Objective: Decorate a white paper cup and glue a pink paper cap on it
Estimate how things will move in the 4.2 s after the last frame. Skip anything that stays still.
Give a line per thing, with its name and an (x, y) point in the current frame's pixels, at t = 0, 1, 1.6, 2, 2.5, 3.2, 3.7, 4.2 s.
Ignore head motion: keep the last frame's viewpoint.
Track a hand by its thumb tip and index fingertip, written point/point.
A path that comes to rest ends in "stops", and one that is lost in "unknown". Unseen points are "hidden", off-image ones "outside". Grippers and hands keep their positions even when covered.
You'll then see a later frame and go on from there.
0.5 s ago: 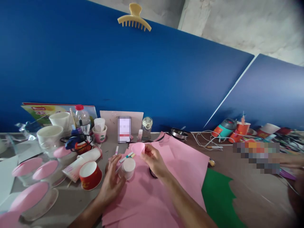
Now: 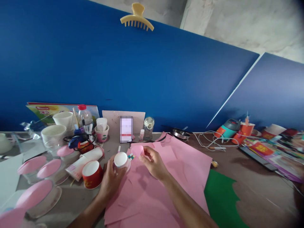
white paper cup: (122, 162) (116, 158) stops
pink paper circle: (138, 151) (135, 158) (128, 169) (127, 167) (127, 168) (127, 168) (128, 167) (129, 170)
black-handled scissors: (157, 167) (157, 167) (157, 167) (157, 167) (147, 168) (153, 161) (141, 164) (145, 168)
left hand: (123, 166)/(119, 156) (125, 171)/(131, 168) (129, 167)/(129, 163) (128, 169)/(127, 158) (129, 169)/(128, 157) (129, 169)/(129, 158) (130, 169)/(129, 158) (131, 169)/(132, 161)
right hand: (139, 155)/(136, 151) (136, 163)/(132, 154) (143, 155)/(139, 152) (145, 155)/(143, 153) (155, 171)/(154, 169) (158, 162)/(155, 156) (141, 173)/(142, 165) (143, 180)/(142, 173)

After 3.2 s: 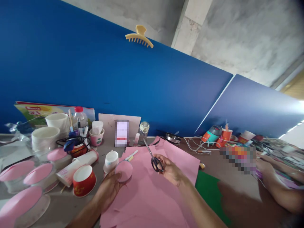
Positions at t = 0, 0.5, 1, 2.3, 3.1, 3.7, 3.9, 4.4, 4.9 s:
pink paper circle: (123, 171) (124, 171) (126, 173) (130, 170) (136, 170) (129, 166) (128, 164) stops
black-handled scissors: (154, 159) (143, 160) (146, 165) (150, 155) (152, 154) (154, 154) (153, 156) (144, 170) (141, 173)
left hand: (126, 172)/(125, 161) (126, 172)/(125, 162) (128, 172)/(128, 164) (130, 171)/(128, 171) (134, 175)/(131, 179) (129, 170)/(127, 176) (127, 169)/(126, 174) stops
right hand: (154, 164)/(151, 159) (138, 175)/(138, 168) (139, 183)/(138, 176) (143, 172)/(141, 170) (141, 171)/(143, 164) (142, 172)/(141, 168) (142, 173)/(141, 173) (138, 191)/(138, 186) (135, 196)/(134, 191)

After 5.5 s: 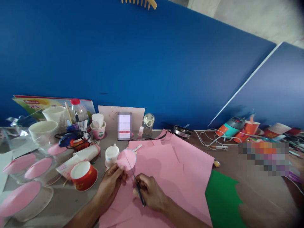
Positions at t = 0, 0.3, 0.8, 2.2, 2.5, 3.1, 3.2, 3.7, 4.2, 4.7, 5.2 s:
left hand: (127, 166)/(126, 170) (126, 166)/(125, 169) (126, 166)/(125, 170) (127, 167)/(126, 170) (127, 167)/(126, 170) (127, 167)/(126, 170) (126, 167)/(126, 169) (126, 166)/(126, 170) (126, 167)/(126, 170) (126, 167)/(126, 169) (121, 163)/(121, 166)

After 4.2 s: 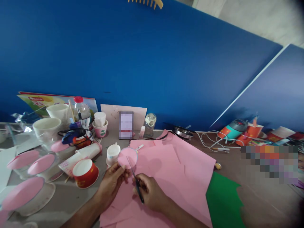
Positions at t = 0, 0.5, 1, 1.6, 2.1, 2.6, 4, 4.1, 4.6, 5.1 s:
black-handled scissors: (136, 179) (136, 179) (136, 180) (135, 182) (135, 182) (135, 182) (135, 181) (135, 182) (150, 171) (151, 157)
left hand: (127, 165)/(127, 169) (127, 165)/(127, 168) (122, 162)/(122, 165) (122, 163)/(119, 164) (122, 163)/(118, 164) (122, 162)/(118, 164) (121, 162)/(118, 161) (122, 162)/(118, 161) (121, 162)/(120, 165) (125, 164)/(123, 166)
right hand: (135, 191)/(134, 187) (135, 191)/(133, 187) (135, 193)/(133, 188) (136, 194)/(134, 190) (136, 194)/(133, 190) (136, 194)/(133, 190) (137, 193)/(133, 190) (136, 194)/(134, 191) (148, 179)/(146, 174) (152, 165)/(153, 153)

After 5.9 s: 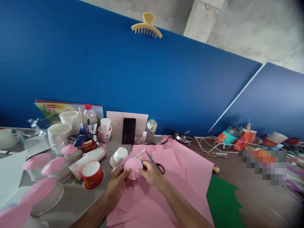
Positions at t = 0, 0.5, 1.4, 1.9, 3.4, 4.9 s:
left hand: (133, 167)/(132, 169) (133, 168)/(131, 169) (137, 171)/(135, 171) (136, 171)/(133, 175) (137, 172)/(135, 174) (133, 170)/(132, 173)

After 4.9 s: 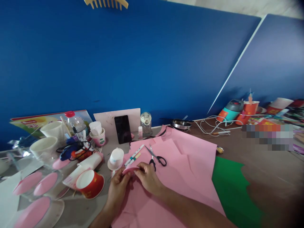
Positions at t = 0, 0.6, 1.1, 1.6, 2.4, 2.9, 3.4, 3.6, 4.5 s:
pink paper circle: (131, 170) (131, 175) (132, 174) (130, 171) (131, 169) (131, 170) (131, 172) (135, 178) (143, 184)
left hand: (131, 170)/(131, 173) (127, 176)/(128, 174) (127, 177)/(130, 176) (129, 172)/(131, 175) (130, 176)/(131, 164) (129, 170)/(133, 167) (135, 172)/(134, 170) (139, 177)/(137, 170) (138, 188)/(145, 175)
right hand: (135, 170)/(135, 173) (136, 173)/(134, 174) (137, 172)/(133, 175) (135, 170)/(138, 175) (135, 169)/(139, 175) (135, 171)/(141, 175) (140, 160)/(143, 168) (143, 157)/(144, 163) (139, 161)/(135, 162)

